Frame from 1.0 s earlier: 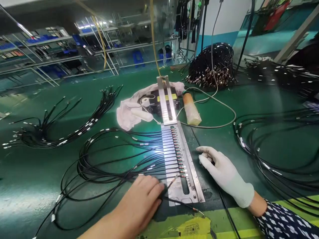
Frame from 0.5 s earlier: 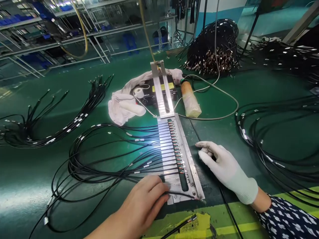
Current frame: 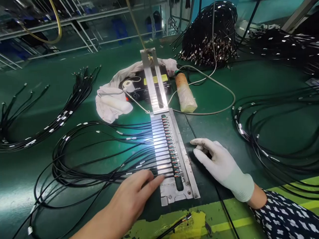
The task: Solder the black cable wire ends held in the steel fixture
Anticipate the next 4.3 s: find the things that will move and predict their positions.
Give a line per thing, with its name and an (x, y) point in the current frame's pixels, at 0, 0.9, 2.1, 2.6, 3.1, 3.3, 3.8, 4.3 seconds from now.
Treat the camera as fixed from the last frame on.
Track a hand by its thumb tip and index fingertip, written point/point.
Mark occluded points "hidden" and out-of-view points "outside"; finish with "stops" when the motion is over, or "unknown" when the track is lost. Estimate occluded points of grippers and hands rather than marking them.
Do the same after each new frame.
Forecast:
black cable with metal connector: (172, 228) (172, 228) (172, 228) (163, 199) (165, 184) (164, 184) (165, 184) (169, 182)
left hand: (151, 188)/(166, 176) (147, 189)/(163, 179) (168, 196)/(177, 190) (154, 208)/(155, 211) (153, 193)/(162, 185) (153, 190)/(160, 187) (155, 192)/(163, 188) (155, 192)/(168, 185)

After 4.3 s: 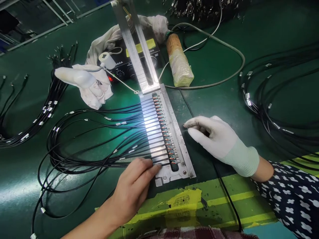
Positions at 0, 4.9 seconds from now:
left hand: (148, 175)/(161, 167) (194, 76)/(185, 58)

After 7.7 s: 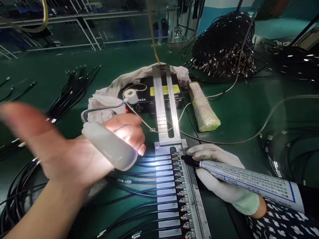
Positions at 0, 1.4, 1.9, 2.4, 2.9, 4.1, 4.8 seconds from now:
white gooseneck LED lamp: (107, 144) (142, 144) stops
solder paste dispenser syringe with hose: (244, 179) (240, 177) (241, 178) (244, 180) (242, 178) (253, 188) (246, 185)
left hand: (47, 96)/(117, 127) (155, 150)/(159, 145) stops
right hand: (195, 169)/(194, 161) (196, 166)/(193, 159) (197, 166)/(193, 159) (197, 167)/(194, 161) (198, 166)/(194, 161) (202, 171)/(200, 164) (199, 171)/(195, 165)

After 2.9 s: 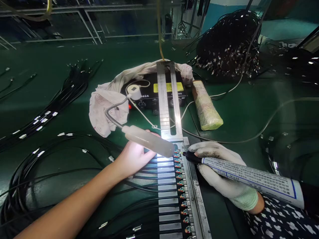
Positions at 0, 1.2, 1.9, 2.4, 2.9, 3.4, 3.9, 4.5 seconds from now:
solder paste dispenser syringe with hose: (244, 176) (255, 185) (249, 182) (252, 183) (251, 182) (249, 181) (258, 192) (255, 190)
right hand: (200, 164)/(197, 158) (204, 168)/(203, 161) (201, 168)/(197, 161) (202, 170)/(199, 165) (202, 169)/(199, 163) (200, 167)/(197, 160) (204, 174)/(201, 168) (203, 176)/(201, 168)

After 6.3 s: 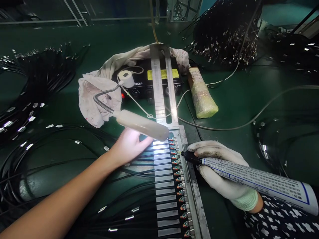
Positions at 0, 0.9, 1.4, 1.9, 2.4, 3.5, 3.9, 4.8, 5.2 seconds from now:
solder paste dispenser syringe with hose: (250, 177) (252, 180) (253, 179) (255, 195) (254, 192) (256, 194) (255, 190) (264, 211) (257, 207)
left hand: (155, 135)/(157, 130) (155, 135)/(157, 130) (155, 135)/(156, 130) (156, 135)/(157, 131) (155, 135)/(156, 130) (169, 197)/(170, 168) (171, 202)/(170, 172) (171, 201)/(171, 169) (167, 203)/(171, 170)
right hand: (198, 165)/(196, 156) (201, 167)/(197, 160) (200, 165)/(198, 157) (201, 176)/(197, 167) (202, 173)/(198, 166) (202, 175)/(199, 168) (201, 174)/(198, 166) (209, 190)/(206, 179) (202, 186)/(199, 175)

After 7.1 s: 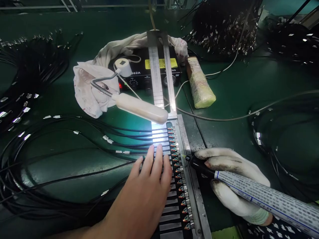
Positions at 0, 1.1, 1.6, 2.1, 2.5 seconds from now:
solder paste dispenser syringe with hose: (259, 194) (251, 189) (250, 187) (252, 187) (266, 204)
right hand: (210, 177)/(208, 167) (203, 177)/(199, 166) (202, 174)/(199, 164) (201, 173)/(198, 161) (215, 187)/(213, 175)

